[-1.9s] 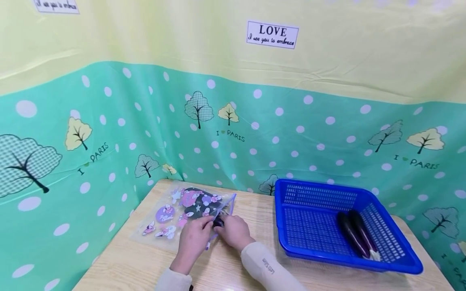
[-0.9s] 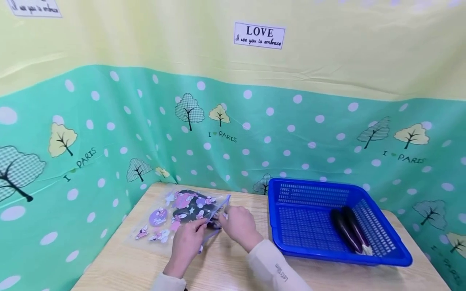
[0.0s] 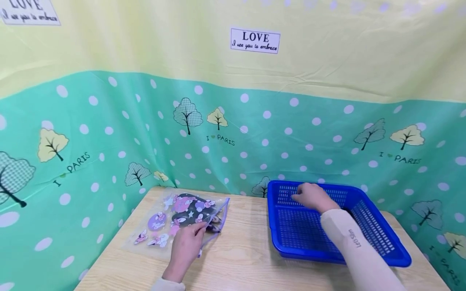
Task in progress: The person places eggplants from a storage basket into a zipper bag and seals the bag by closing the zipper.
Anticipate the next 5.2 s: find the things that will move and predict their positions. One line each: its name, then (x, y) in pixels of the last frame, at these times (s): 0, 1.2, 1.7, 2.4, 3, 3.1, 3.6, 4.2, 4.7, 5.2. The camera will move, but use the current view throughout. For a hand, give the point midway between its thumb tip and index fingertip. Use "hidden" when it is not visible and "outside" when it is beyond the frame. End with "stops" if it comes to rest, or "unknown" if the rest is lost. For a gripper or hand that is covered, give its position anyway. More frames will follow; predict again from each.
purple eggplant: hidden (321, 225) (295, 218) (296, 217) (297, 207) (295, 205) (289, 199) (287, 198) (288, 198) (290, 195)
right hand: (294, 198) (309, 219) (290, 220) (308, 231) (306, 213) (303, 209) (293, 203) (289, 204) (288, 201) (292, 198)

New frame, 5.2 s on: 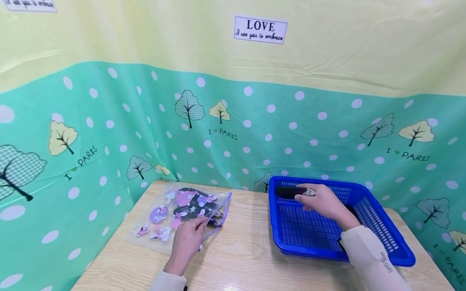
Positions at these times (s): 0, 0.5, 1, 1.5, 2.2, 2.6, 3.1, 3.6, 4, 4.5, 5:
purple eggplant: (293, 192) (287, 198) (258, 220) (226, 231) (212, 228) (209, 224) (204, 221) (199, 221) (196, 220) (193, 218) (192, 217)
right hand: (295, 194) (288, 201) (258, 224) (229, 235) (211, 233) (211, 229) (208, 228) (204, 230) (211, 228) stops

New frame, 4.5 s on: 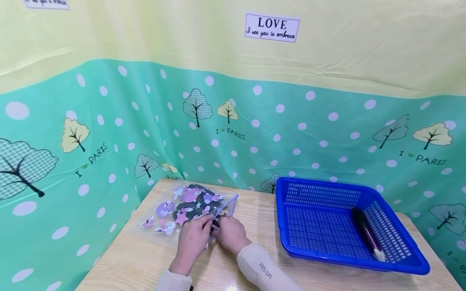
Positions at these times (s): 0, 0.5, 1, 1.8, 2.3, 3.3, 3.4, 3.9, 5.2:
purple eggplant: (366, 232) (366, 232) (366, 232) (367, 235) (368, 236) (324, 218) (315, 213) (303, 204) (303, 199)
right hand: (214, 231) (217, 230) (217, 223) (298, 202) (357, 228) (335, 223) (328, 220) (312, 204) (305, 200)

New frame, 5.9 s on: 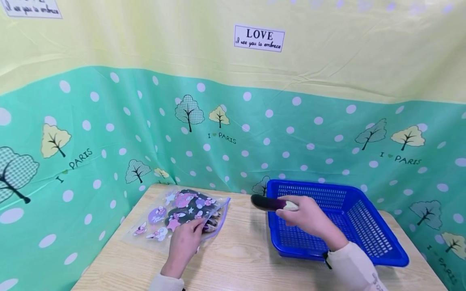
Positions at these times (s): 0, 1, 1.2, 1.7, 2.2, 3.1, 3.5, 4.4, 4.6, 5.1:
purple eggplant: (273, 205) (220, 228) (217, 226) (211, 223) (205, 224) (198, 222) (195, 222) hidden hidden hidden
left hand: (200, 224) (200, 223) (199, 222) (198, 220) (199, 220) (200, 222) (200, 223) (214, 238) (216, 246) (214, 253)
right hand: (275, 209) (219, 235) (216, 230) (212, 227) (205, 228) (213, 228) (208, 232) (224, 228) (221, 225) (214, 243)

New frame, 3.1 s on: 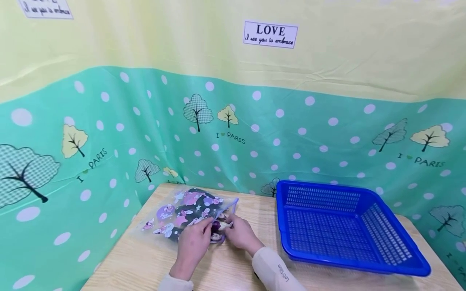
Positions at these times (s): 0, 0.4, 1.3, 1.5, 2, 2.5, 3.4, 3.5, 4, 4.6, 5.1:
clear zipper bag with cartoon prints: (186, 215) (186, 215) (190, 218) (191, 218) (191, 220) (191, 221) (194, 216) stops
left hand: (208, 223) (208, 224) (222, 240) (224, 248) (222, 255) (216, 268) (200, 216) (199, 211) (194, 211) (191, 206) (184, 204)
right hand: (222, 229) (217, 233) (232, 230) (230, 227) (222, 245) (224, 247) (206, 217) (203, 211) (193, 207) (201, 208) (216, 209)

